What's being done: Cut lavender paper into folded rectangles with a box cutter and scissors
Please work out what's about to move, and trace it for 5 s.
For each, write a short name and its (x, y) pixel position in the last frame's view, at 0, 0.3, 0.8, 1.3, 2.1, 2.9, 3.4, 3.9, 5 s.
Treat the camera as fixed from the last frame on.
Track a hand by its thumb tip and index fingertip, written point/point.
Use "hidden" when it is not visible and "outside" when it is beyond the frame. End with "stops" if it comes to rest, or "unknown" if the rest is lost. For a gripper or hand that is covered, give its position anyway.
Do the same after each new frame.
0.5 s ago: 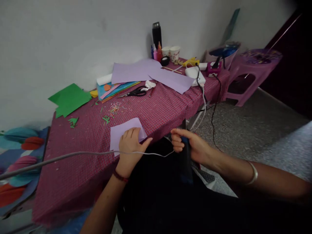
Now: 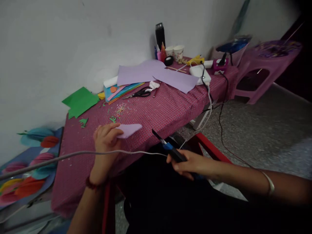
blue and black box cutter: (175, 154) (172, 137) (144, 124) (141, 121) (136, 123) (134, 125) (172, 136) (162, 136) (166, 129)
larger lavender paper rectangle: (126, 131) (130, 141) (130, 139) (133, 136) (135, 136) (136, 137) (136, 137) (134, 137) (132, 135)
left hand: (121, 135)/(125, 134) (110, 151)/(115, 141) (131, 155)/(120, 140) (134, 152)/(129, 140) (132, 149)/(132, 141) (130, 136)/(134, 132) (136, 130)/(138, 125) (137, 131)/(134, 119) (134, 130)/(134, 115)
right hand: (172, 168)/(168, 162) (173, 143)/(173, 136) (141, 128)/(144, 127) (138, 125)/(141, 124) (136, 129)/(138, 127) (138, 130)/(139, 128) (178, 140)/(173, 134) (165, 142)/(163, 138) (167, 135)/(165, 132)

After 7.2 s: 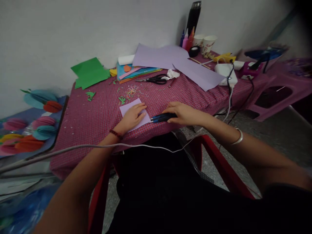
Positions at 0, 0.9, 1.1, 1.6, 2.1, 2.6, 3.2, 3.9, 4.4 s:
blue and black box cutter: (164, 118) (182, 100) (182, 102) (184, 102) stops
larger lavender paper rectangle: (135, 114) (133, 113) (133, 113) (133, 113) (133, 113) (133, 113) (119, 117) (97, 122) (97, 122)
left hand: (145, 113)/(148, 107) (140, 126)/(138, 112) (138, 126)/(137, 115) (142, 132)/(134, 108) (129, 125)/(131, 125) (117, 118)/(117, 106) (108, 110)/(108, 105) (130, 122)/(125, 112) (130, 120)/(129, 117)
right hand: (167, 121)/(162, 116) (185, 106)/(182, 100) (182, 106)/(179, 98) (149, 121)/(143, 119) (143, 111)/(146, 115) (148, 124)/(147, 125) (149, 119)/(150, 121) (147, 115)/(142, 106) (146, 117)/(143, 117)

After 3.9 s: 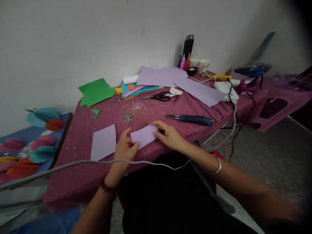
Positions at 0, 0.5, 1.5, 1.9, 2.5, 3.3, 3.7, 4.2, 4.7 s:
small lavender paper rectangle: (145, 136) (143, 138) (146, 129) (149, 126) (152, 127) stops
left hand: (138, 141)/(132, 130) (138, 139)/(135, 135) (141, 132)/(137, 130) (145, 128)/(139, 116) (140, 127)/(136, 125) (139, 126)/(139, 128) (139, 126)/(138, 127) (138, 125)/(136, 128) (138, 125)/(132, 121)
right hand: (155, 133)/(150, 124) (154, 135)/(151, 136) (156, 130)/(156, 122) (158, 123)/(160, 123) (159, 118)/(160, 122) (159, 119)/(161, 124) (159, 119)/(161, 124) (158, 121)/(161, 123) (160, 120)/(163, 123)

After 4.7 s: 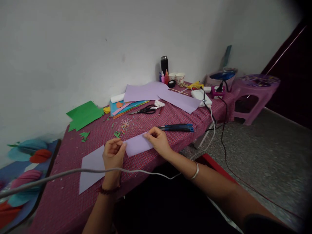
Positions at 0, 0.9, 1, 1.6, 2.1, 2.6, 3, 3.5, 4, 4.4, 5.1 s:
blue and black box cutter: (176, 127) (176, 127) (176, 127) (176, 127) (179, 127) (170, 134) (168, 136) (170, 136) (164, 138) (165, 140) (164, 146)
small lavender paper rectangle: (138, 144) (137, 146) (137, 147) (140, 152) (139, 153) (138, 152) (141, 151) stops
left hand: (126, 143)/(119, 140) (125, 144)/(121, 139) (126, 145)/(126, 139) (139, 144)/(138, 147) (137, 147)/(133, 152) (136, 148)/(140, 143) (143, 154)/(142, 150) (140, 149)/(142, 149) (140, 150)/(146, 145) stops
right hand: (145, 135)/(149, 137) (143, 136)/(145, 138) (144, 136)/(146, 138) (142, 138)/(144, 140) (159, 133)/(155, 130) (173, 136)/(169, 132) (171, 138)/(166, 135) (174, 137)/(168, 134) (166, 140)/(161, 137) (167, 144)/(161, 142) (166, 149)/(159, 145)

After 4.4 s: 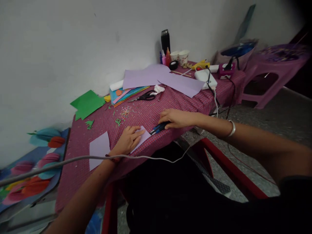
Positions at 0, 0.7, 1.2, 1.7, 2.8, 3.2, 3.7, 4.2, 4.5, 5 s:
blue and black box cutter: (162, 125) (162, 131) (160, 133) (163, 129) (162, 133) (157, 135) (152, 135) (150, 139) (149, 140) (148, 145)
right hand: (165, 129)/(158, 128) (163, 134)/(157, 131) (162, 135)/(156, 133) (166, 131)/(161, 128) (165, 136)/(160, 132) (160, 138)/(155, 133) (156, 138)/(150, 135) (154, 140)/(150, 138) (152, 142)/(147, 139) (155, 146)/(149, 142)

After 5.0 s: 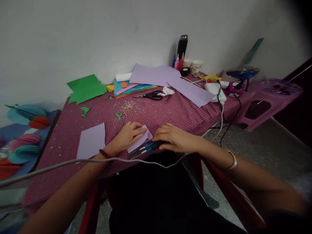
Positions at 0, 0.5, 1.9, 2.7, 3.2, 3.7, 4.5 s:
blue and black box cutter: (152, 146) (179, 116) (184, 118) stops
small lavender paper rectangle: (140, 138) (141, 137) (137, 137) (112, 111) (105, 106) stops
left hand: (142, 135)/(147, 131) (142, 138)/(145, 125) (138, 140)/(137, 122) (111, 112)/(109, 102) (97, 107)/(93, 104) (93, 135)/(95, 123) (90, 132)/(87, 129)
right hand: (159, 149)/(152, 143) (180, 121)/(178, 116) (164, 140)/(160, 140) stops

